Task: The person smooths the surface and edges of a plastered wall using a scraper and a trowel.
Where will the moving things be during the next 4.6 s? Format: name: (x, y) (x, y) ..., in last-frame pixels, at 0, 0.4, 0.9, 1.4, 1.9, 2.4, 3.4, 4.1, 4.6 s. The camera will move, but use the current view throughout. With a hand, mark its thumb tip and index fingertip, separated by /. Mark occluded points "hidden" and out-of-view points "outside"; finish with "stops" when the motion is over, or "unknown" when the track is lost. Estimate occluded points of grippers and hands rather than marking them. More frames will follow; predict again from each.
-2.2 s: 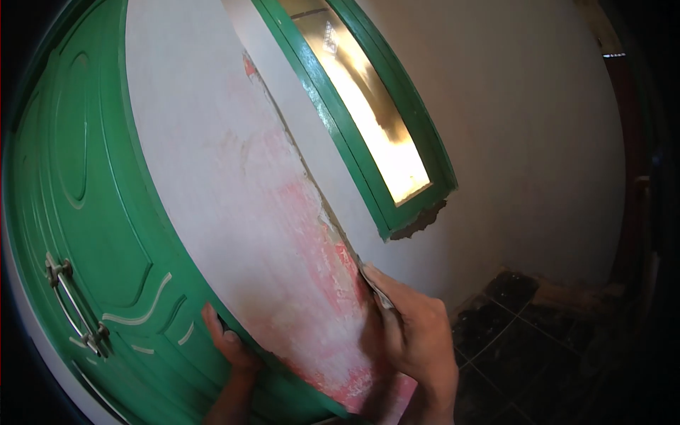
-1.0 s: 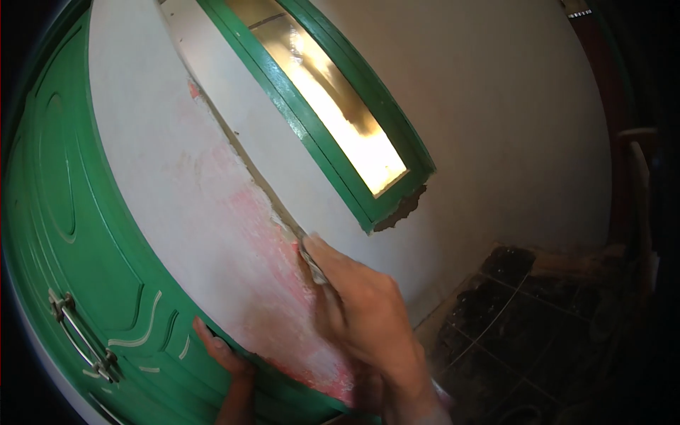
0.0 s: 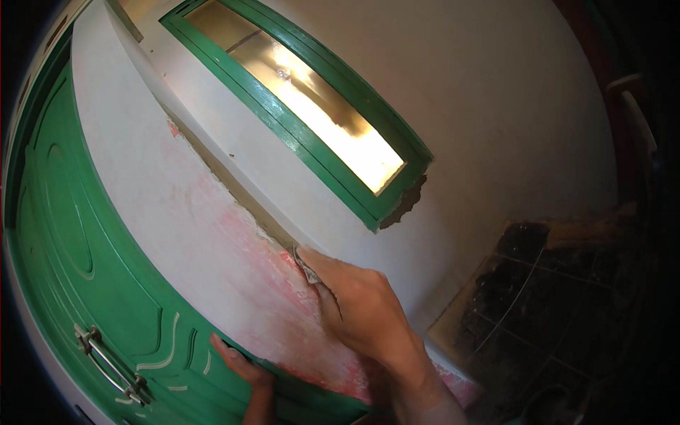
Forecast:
small flat scraper: (307, 269) (322, 285) (317, 287) (326, 292) (361, 293) (345, 309) (308, 280) (317, 282) (298, 272)
right hand: (322, 281)/(307, 252) (336, 293)/(317, 267) (335, 298)/(313, 266) (341, 308)/(324, 277) (375, 312)/(362, 281) (360, 324)/(345, 294) (332, 294)/(306, 263) (329, 289)/(310, 262) (326, 287)/(298, 259)

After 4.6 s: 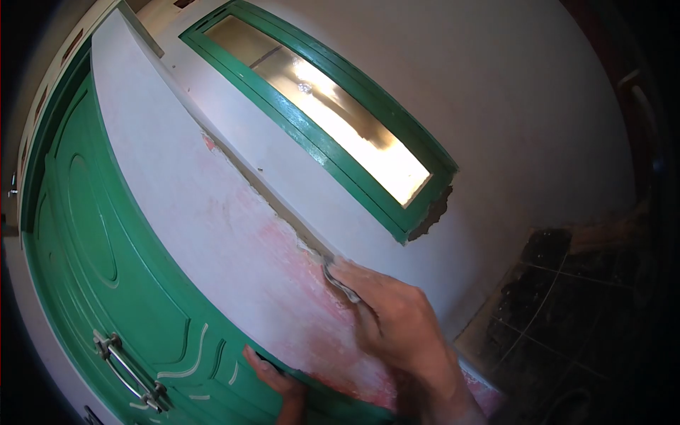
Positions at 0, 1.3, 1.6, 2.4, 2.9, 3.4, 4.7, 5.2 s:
small flat scraper: (339, 283) (346, 281) (329, 266) (367, 300) (399, 284) (406, 272) (369, 305) (359, 297)
right hand: (365, 297)/(339, 269) (366, 293)/(342, 264) (348, 283)/(331, 255) (383, 315)/(364, 287) (409, 298)/(397, 272) (411, 279)/(408, 254) (388, 310)/(367, 289) (373, 307)/(355, 282)

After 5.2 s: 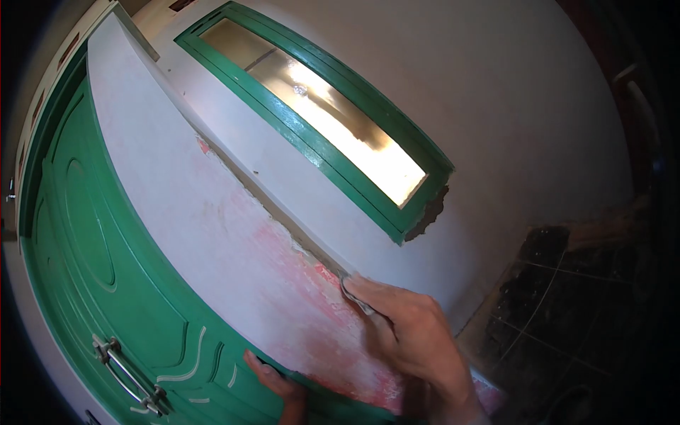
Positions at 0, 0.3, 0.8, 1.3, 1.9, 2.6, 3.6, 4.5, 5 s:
small flat scraper: (355, 297) (347, 292) (373, 303) (353, 293) (370, 301) (358, 290) (335, 274) (340, 277) (323, 264)
right hand: (369, 308)/(351, 283) (365, 302)/(344, 277) (382, 306)/(365, 282) (361, 299)/(343, 274) (387, 309)/(366, 287) (367, 301)/(351, 277) (350, 286)/(335, 263) (353, 287)/(336, 262) (336, 276)/(320, 250)

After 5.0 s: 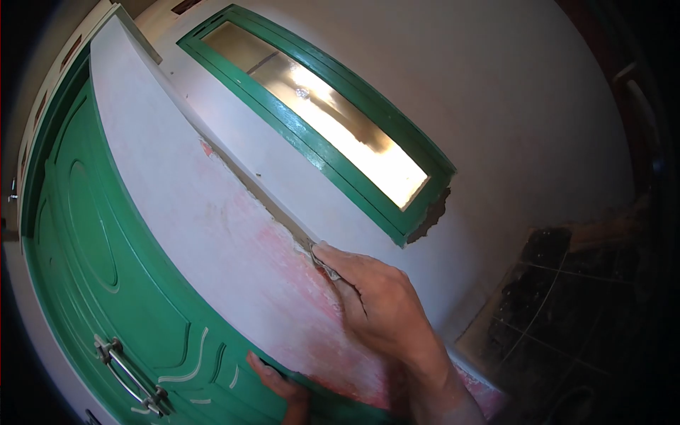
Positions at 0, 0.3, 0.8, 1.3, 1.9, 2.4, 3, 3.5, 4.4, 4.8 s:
small flat scraper: (324, 266) (333, 272) (332, 276) (341, 286) (370, 306) (362, 294) (385, 311) (398, 315) (376, 320) (366, 316)
right hand: (337, 277)/(322, 251) (345, 286)/(330, 261) (345, 285)/(328, 263) (358, 301)/(344, 275) (385, 317)/(367, 293) (374, 303)/(359, 280) (397, 316)/(379, 296) (408, 322)/(394, 300) (392, 332)/(375, 304) (385, 331)/(367, 303)

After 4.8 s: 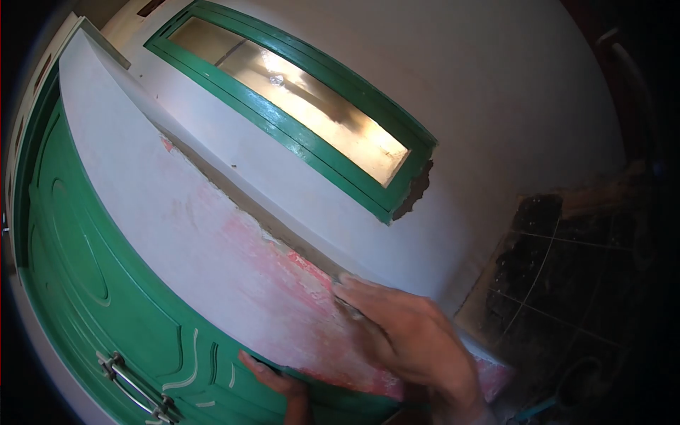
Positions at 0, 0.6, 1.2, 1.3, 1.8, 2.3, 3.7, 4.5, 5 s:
small flat scraper: (346, 304) (356, 289) (365, 305) (377, 301) (378, 300) (380, 301) (374, 299) (445, 289) (393, 305)
left hand: (270, 361)/(239, 351) (261, 365)/(242, 344) (269, 365)/(244, 347) (265, 367)/(244, 345) (267, 363)/(242, 347) (268, 364)/(242, 349) (258, 368)/(243, 342) (278, 370)/(246, 350) (259, 370)/(244, 348)
right hand: (369, 318)/(345, 289) (368, 298)/(351, 273) (386, 316)/(359, 293) (393, 312)/(370, 288) (391, 312)/(374, 291) (392, 312)/(378, 293) (384, 306)/(372, 285) (456, 292)/(448, 272) (406, 320)/(397, 293)

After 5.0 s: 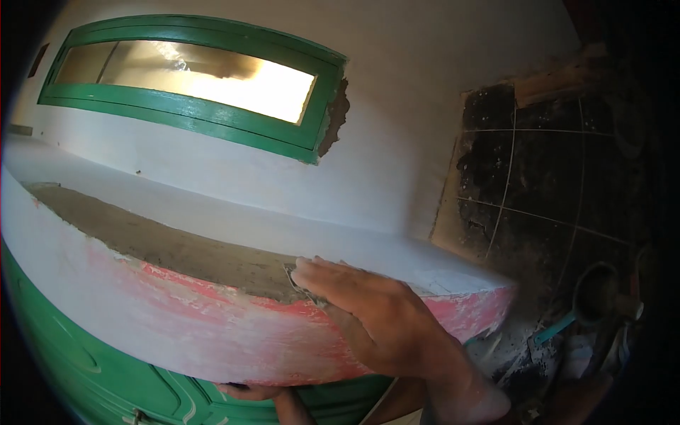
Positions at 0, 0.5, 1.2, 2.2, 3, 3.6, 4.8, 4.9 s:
small flat scraper: (304, 289) (327, 287) (403, 288) (443, 261) (414, 278) (374, 305) (352, 291) (352, 290)
left hand: (227, 384)/(207, 364) (222, 375)/(204, 369) (237, 376)/(211, 378) (227, 371)/(202, 369) (220, 386)/(203, 365) (230, 387)/(208, 363) (242, 375)/(213, 379) (242, 375)/(213, 380)
right hand: (332, 303)/(303, 271) (357, 305)/(332, 275) (409, 297)/(394, 284) (456, 256)/(442, 246) (432, 286)/(415, 271) (403, 322)/(380, 296) (378, 299)/(353, 278) (382, 298)/(357, 279)

